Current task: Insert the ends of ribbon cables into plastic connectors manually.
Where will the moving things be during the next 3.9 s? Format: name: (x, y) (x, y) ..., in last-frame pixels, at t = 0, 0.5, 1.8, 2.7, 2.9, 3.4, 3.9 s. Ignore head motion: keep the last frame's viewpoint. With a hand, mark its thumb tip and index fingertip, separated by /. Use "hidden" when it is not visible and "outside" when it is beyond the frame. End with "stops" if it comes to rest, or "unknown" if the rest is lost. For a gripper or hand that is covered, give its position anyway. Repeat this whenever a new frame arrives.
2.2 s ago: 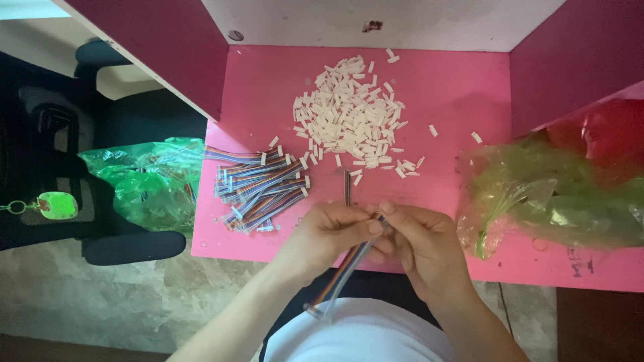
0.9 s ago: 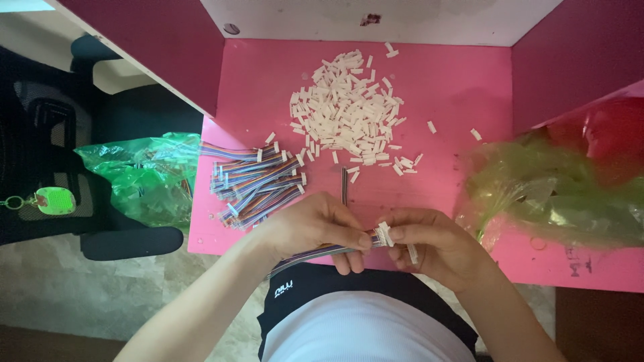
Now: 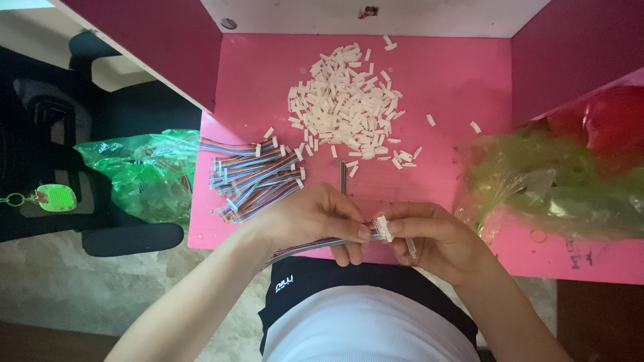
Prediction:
multicolored ribbon cable: (320, 243) (317, 243) (351, 218) hidden hidden hidden hidden
multicolored ribbon cable: (343, 183) (343, 183) (343, 183) (343, 183) (346, 183) (358, 145) (343, 158)
white plastic connector: (383, 228) (381, 227) (378, 212) hidden hidden hidden hidden
left hand: (368, 235)/(364, 244) (368, 237)/(366, 244) (373, 227)/(365, 240) (333, 193)/(318, 192) (349, 211)/(338, 211) (369, 210)/(377, 210) (334, 151)/(349, 159)
right hand: (396, 226)/(381, 217) (393, 225)/(383, 219) (383, 218)/(380, 215) (398, 204)/(395, 204) (389, 213)/(380, 209) (371, 217)/(369, 227) (375, 235)/(372, 241)

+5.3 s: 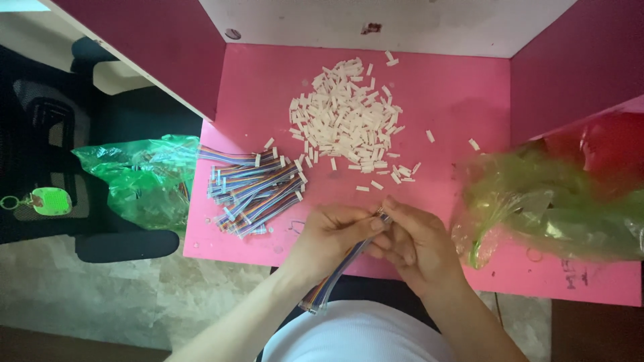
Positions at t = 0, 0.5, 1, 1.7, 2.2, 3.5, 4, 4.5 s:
multicolored ribbon cable: (342, 263) (342, 250) (336, 260) (322, 257) (329, 253) (339, 241) (328, 235) (335, 219)
white plastic connector: (385, 216) (378, 216) (382, 235) (382, 244) (383, 240) (375, 227) (377, 216) (370, 221)
left hand: (378, 224)/(386, 234) (368, 224)/(377, 229) (371, 241)/(382, 247) (366, 249)/(366, 258) (370, 248)/(366, 256) (362, 231)/(357, 239) (366, 218)/(366, 227) (362, 228)/(357, 233)
right hand: (398, 203)/(395, 231) (396, 231)/(383, 196) (388, 231)/(373, 224) (393, 240)/(379, 237) (396, 236)/(383, 234) (380, 228)/(375, 228) (389, 217)/(382, 211) (379, 219)/(372, 218)

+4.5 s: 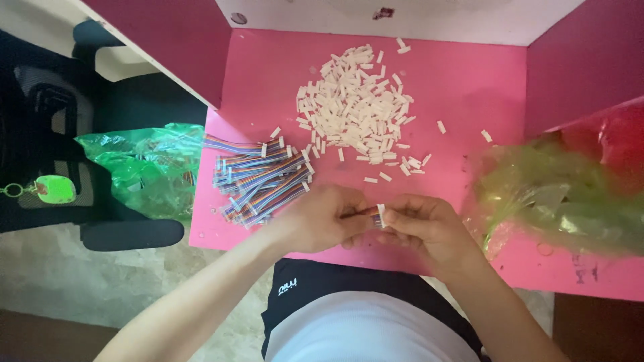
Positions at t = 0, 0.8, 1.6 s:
left hand: (373, 223)/(367, 228) (360, 231)/(369, 227) (285, 227)/(286, 162)
right hand: (390, 214)/(382, 213) (382, 214)/(375, 210) (365, 229)/(359, 232)

